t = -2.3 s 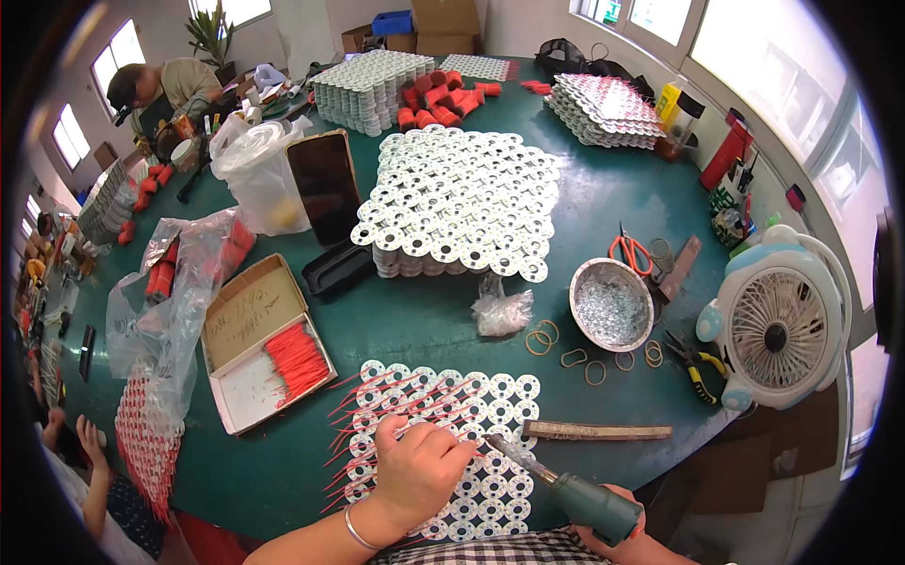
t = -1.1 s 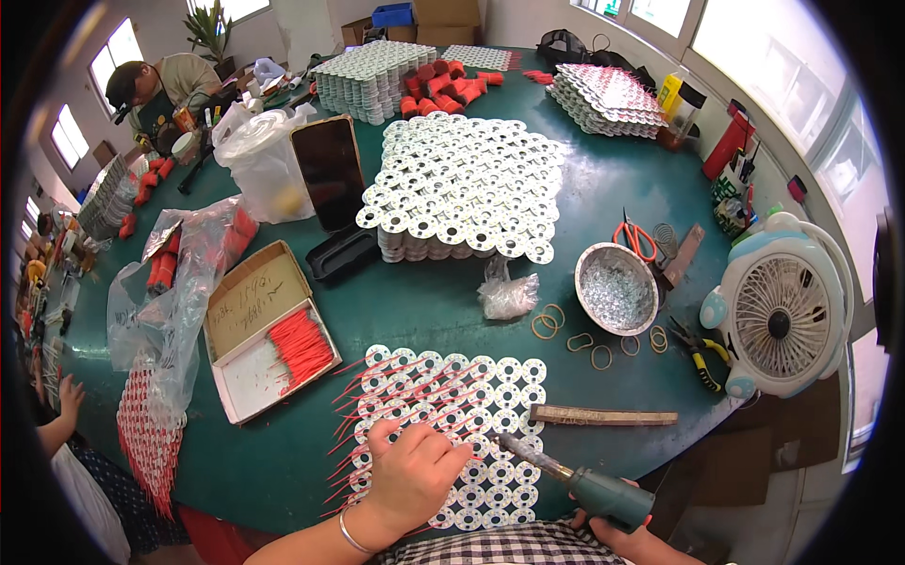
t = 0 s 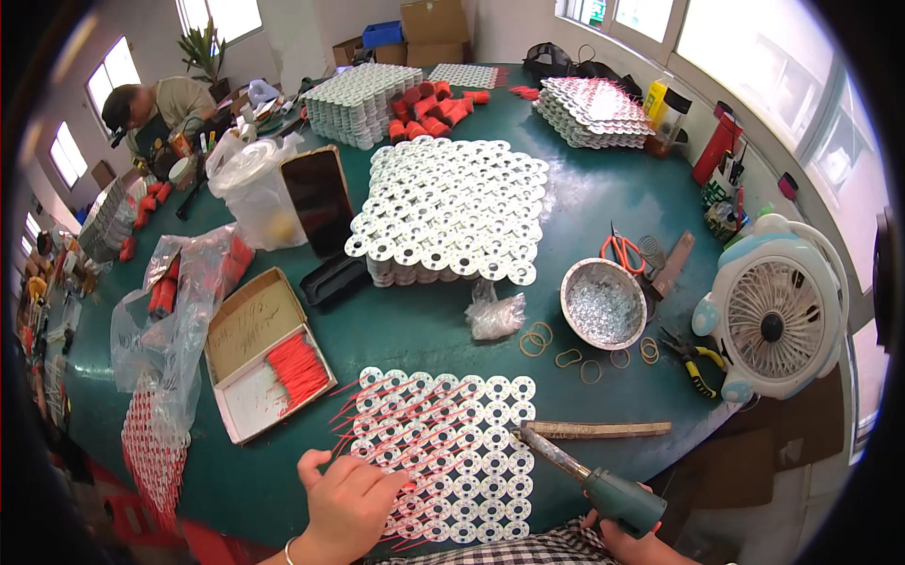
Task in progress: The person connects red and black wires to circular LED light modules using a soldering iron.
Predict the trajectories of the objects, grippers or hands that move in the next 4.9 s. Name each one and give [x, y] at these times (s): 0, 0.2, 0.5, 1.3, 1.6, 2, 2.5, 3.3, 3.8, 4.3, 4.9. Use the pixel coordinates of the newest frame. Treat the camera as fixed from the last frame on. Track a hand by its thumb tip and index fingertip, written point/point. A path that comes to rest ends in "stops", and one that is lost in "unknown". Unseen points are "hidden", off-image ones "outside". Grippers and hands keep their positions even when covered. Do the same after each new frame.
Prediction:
green soldering gun: [611, 496] [599, 497] [598, 513] [609, 503] [638, 479] [602, 528] [577, 530] [561, 469] [626, 498] [593, 522] [582, 526]
small bunch of red wires: [407, 486] [466, 486] [470, 477] [471, 483] [462, 478] [514, 554] [532, 548] [512, 501] [463, 487] stops
left hand: [390, 486]/[402, 480] [447, 487]/[456, 482] [456, 479]/[465, 474] [457, 480]/[466, 477] [448, 482]/[455, 474] [515, 547]/[529, 544] [530, 557]/[541, 546] [509, 516]/[522, 507] [445, 498]/[460, 489] stops
right hand: [596, 514]/[605, 493] [577, 520]/[588, 490] [580, 539]/[596, 499] [600, 525]/[599, 501] [631, 511]/[616, 483] [584, 561]/[581, 522] [568, 564]/[555, 528] [567, 507]/[535, 476] [612, 531]/[602, 501] [585, 541]/[580, 522] [577, 544]/[575, 527]

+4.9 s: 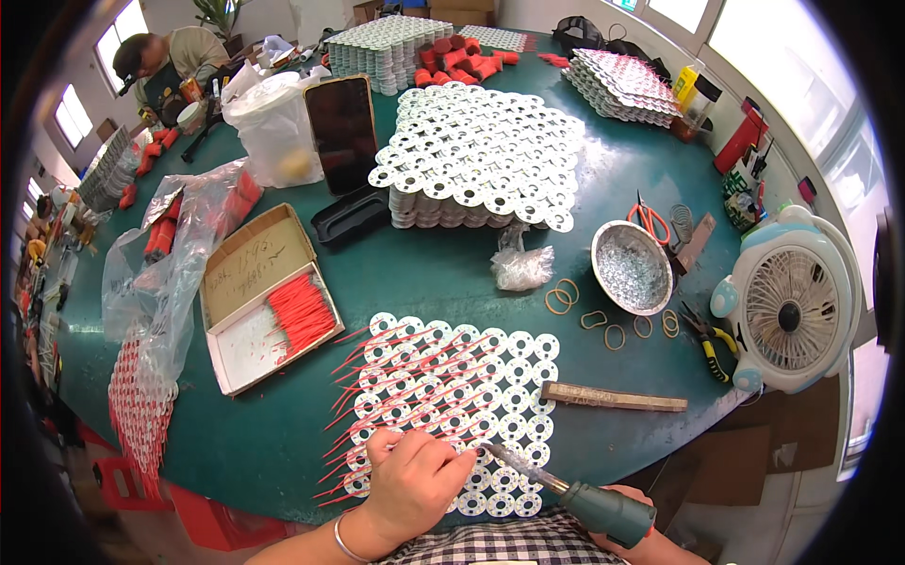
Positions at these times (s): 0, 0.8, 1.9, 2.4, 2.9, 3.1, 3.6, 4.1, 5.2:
green soldering gun: [593, 506] [604, 507] [598, 515] [618, 513] [598, 520] [594, 524] [604, 527] [592, 530] hidden
small bunch of red wires: [474, 451] [482, 460] [469, 471] [467, 472] [476, 483] [473, 482] [463, 491] [461, 492] hidden
left hand: [461, 466]/[469, 460] [466, 475]/[476, 466] [456, 490]/[464, 483] [462, 490]/[468, 483] [462, 498]/[470, 489] [463, 496]/[469, 491] [457, 507]/[460, 501] [454, 508]/[459, 505] [299, 291]/[295, 283]
right hand: [586, 525]/[586, 506] [596, 529]/[597, 502] [587, 540]/[591, 508] [611, 529]/[608, 506] [592, 539]/[590, 521] [587, 542]/[588, 524] [603, 545]/[598, 523] [584, 547]/[585, 532] unknown

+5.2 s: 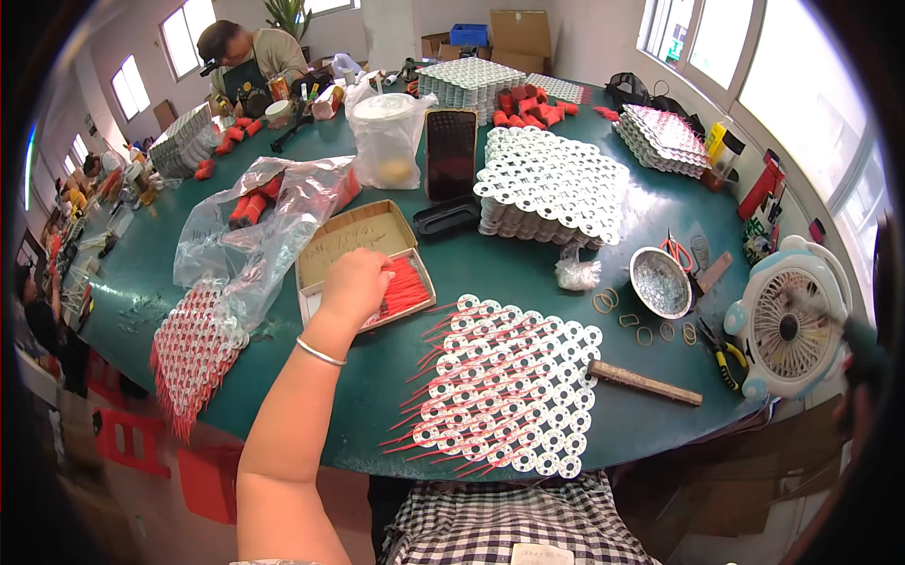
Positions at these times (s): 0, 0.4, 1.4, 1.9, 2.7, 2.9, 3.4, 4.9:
green soldering gun: [860, 346] [687, 441] [668, 434] [659, 430] [606, 439] [601, 448] [617, 446] [662, 476]
small bunch of red wires: hidden hidden [402, 268] [388, 346] [551, 473] [557, 472] [558, 481] [504, 472]
left hand: [389, 275]/[386, 267] [390, 280]/[390, 274] [398, 266]/[400, 261] [388, 337]/[395, 334] [553, 480]/[560, 480] [552, 479]/[565, 474] [549, 488]/[551, 487] [484, 473]/[497, 469]
right hand: [855, 385]/[855, 357] [685, 468]/[684, 436] unknown

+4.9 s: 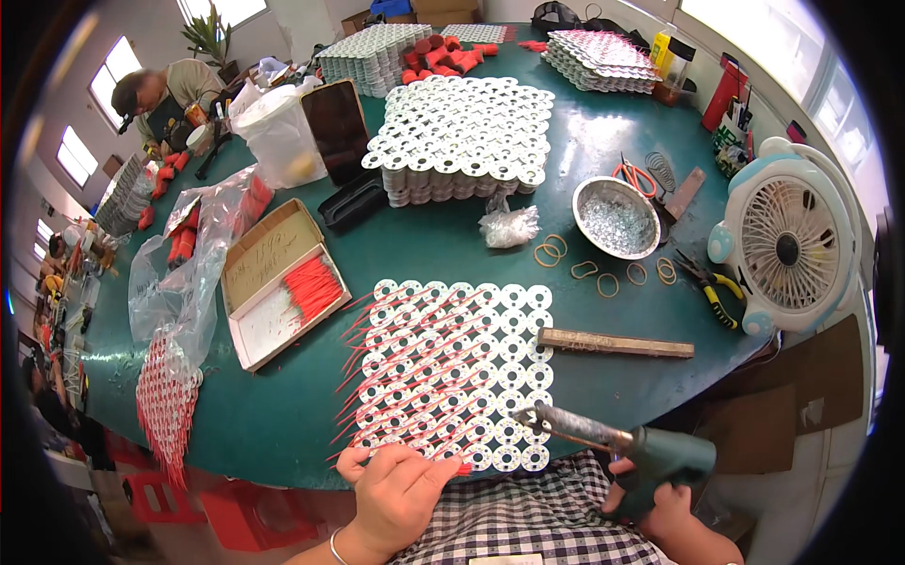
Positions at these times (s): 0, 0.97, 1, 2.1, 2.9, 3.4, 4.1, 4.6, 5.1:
green soldering gun: [658, 452] [610, 502] [610, 502] [616, 487] [673, 419] [696, 348] [625, 361] [618, 368] [645, 369]
small bunch of red wires: [462, 470] [483, 471] [482, 471] [482, 471] [477, 475] [505, 317] [508, 316] [511, 319] [513, 322]
left hand: [441, 473]/[452, 469] [472, 479]/[470, 478] [472, 479]/[470, 478] [467, 481]/[472, 475] [465, 476]/[469, 472] [486, 327]/[498, 318] [495, 323]/[500, 317] unknown
right hand: [663, 484]/[621, 460] [603, 524]/[605, 504] [603, 521]/[606, 502] [611, 515]/[618, 478] [676, 454]/[652, 427] [689, 391]/[677, 344] [619, 393]/[626, 349] [611, 397]/[621, 354] [635, 393]/[641, 359]

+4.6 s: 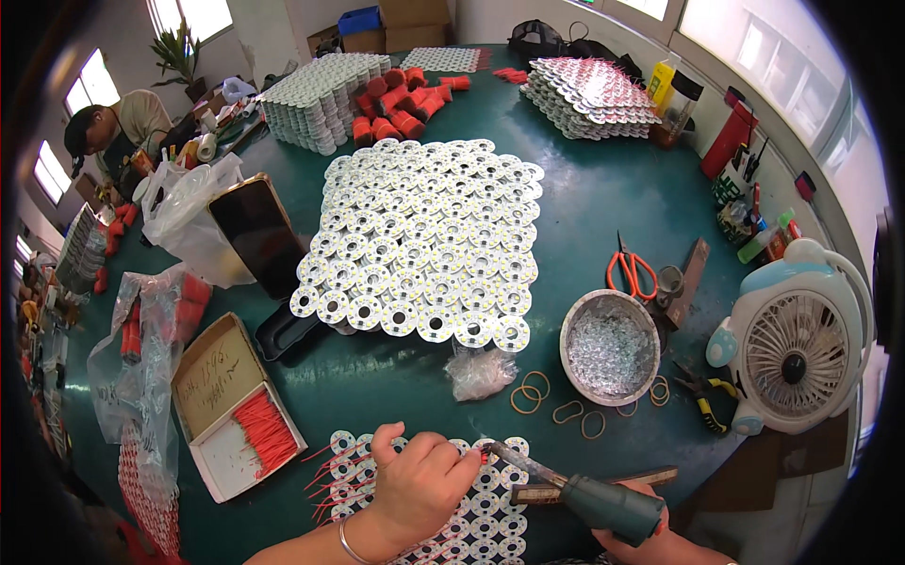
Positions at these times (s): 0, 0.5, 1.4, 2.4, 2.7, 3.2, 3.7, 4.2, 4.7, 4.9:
green soldering gun: [595, 501] [623, 501] [633, 515] [606, 527] [618, 541] [586, 554] [583, 554] [614, 546] [593, 551] [592, 553]
small bunch of red wires: [483, 460] [486, 462] [489, 473] [478, 476] [484, 483] [486, 482] [490, 482] [456, 511] [482, 504] [480, 504]
right hand: [585, 527]/[600, 490] [610, 524]/[619, 490] [611, 540]/[621, 501] [584, 554]/[597, 514] [586, 558]/[599, 528] outside/[592, 549] outside/[591, 545] outside/[610, 531] outside/[596, 539] outside/[596, 545]

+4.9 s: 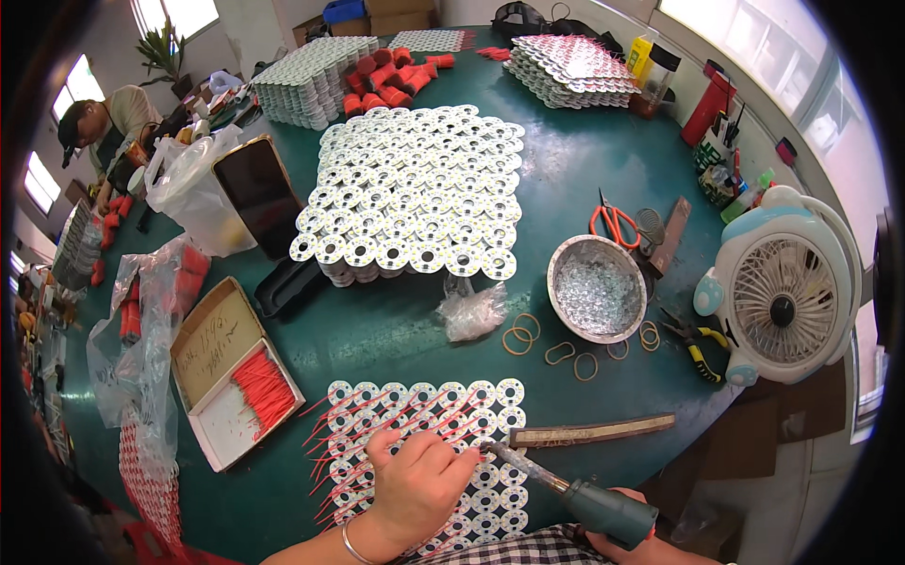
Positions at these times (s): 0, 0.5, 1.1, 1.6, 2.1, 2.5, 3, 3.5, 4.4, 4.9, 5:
green soldering gun: [597, 507] [594, 506] [621, 508] [604, 511] [608, 512] [618, 513] [602, 520] [610, 521] [602, 523] [622, 519] [625, 517]
small bunch of red wires: [479, 455] [477, 451] [461, 471] [485, 461] [486, 457] [455, 485] [479, 476] [482, 475] [485, 482] stops
left hand: [461, 465]/[472, 459] [462, 462]/[472, 458] [439, 482]/[453, 476] [470, 472]/[479, 466] [475, 469]/[478, 465] [437, 493]/[447, 486] [467, 489]/[475, 481] [470, 489]/[477, 483] [471, 495]/[482, 489] stops

